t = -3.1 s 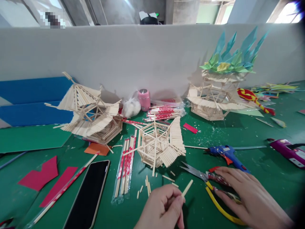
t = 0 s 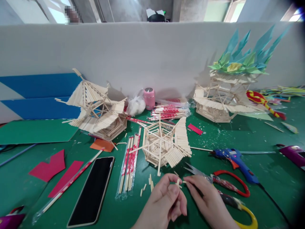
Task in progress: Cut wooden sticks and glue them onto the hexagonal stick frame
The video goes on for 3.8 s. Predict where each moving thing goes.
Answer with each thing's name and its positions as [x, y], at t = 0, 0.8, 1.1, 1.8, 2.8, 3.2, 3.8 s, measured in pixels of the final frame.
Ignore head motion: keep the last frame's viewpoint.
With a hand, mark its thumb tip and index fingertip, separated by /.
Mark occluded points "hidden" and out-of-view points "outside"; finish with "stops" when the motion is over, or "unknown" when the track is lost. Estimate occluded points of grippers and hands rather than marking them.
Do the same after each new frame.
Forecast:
red and yellow handled scissors: [217, 186] [220, 187] [218, 190] [207, 206] [220, 190] [223, 187] [213, 180]
short wooden stick: [178, 183] [180, 186] [181, 185] [178, 190] [178, 188] [179, 187] [178, 194]
left hand: [179, 182]/[180, 185] [180, 183]/[179, 191] [182, 183]/[182, 187] [182, 193]/[184, 194] [178, 187]/[180, 191] [179, 187]/[178, 192] [178, 186]/[176, 194]
right hand: [189, 185]/[183, 180] [232, 201]/[223, 182] unknown

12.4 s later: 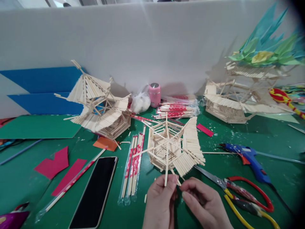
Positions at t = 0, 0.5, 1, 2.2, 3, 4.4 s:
short wooden stick: [176, 178] [176, 177] [176, 175] [175, 172] stops
left hand: [177, 175]/[177, 180] [176, 175]/[176, 178] [175, 174]/[176, 178] [176, 169]/[178, 172] [176, 170]/[176, 175] [165, 168]/[173, 173]
right hand: [183, 193]/[181, 193] [178, 185]/[178, 188] [178, 182]/[178, 188] [179, 181]/[179, 184] [178, 179]/[178, 183] [177, 177]/[176, 174]

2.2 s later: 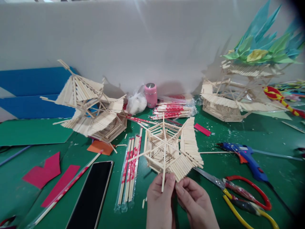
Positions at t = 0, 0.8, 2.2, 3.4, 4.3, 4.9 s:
short wooden stick: [180, 191] [180, 191] [180, 191] [180, 191] [177, 191] [173, 193]
left hand: [174, 173]/[176, 177] [174, 174]/[174, 180] [163, 173]/[171, 177] [175, 191]/[175, 194] [142, 199]/[138, 214] [159, 207]/outside
right hand: [177, 187]/[177, 190] [176, 184]/[177, 188] [175, 183]/[174, 179] [249, 183]/[250, 171] [185, 195]/[180, 191] [177, 192]/[173, 195]

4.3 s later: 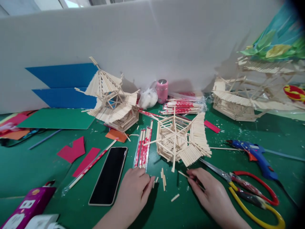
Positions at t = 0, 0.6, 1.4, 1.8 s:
short wooden stick: [184, 176] [181, 177] [187, 182] [185, 171]
left hand: [154, 178]/[149, 189] [168, 185]/[166, 202] [188, 180]/[187, 188] [185, 174]/[185, 181]
right hand: [192, 180]/[187, 176] [185, 176]/[180, 179] [189, 181]/[194, 195] [188, 181]/[192, 194]

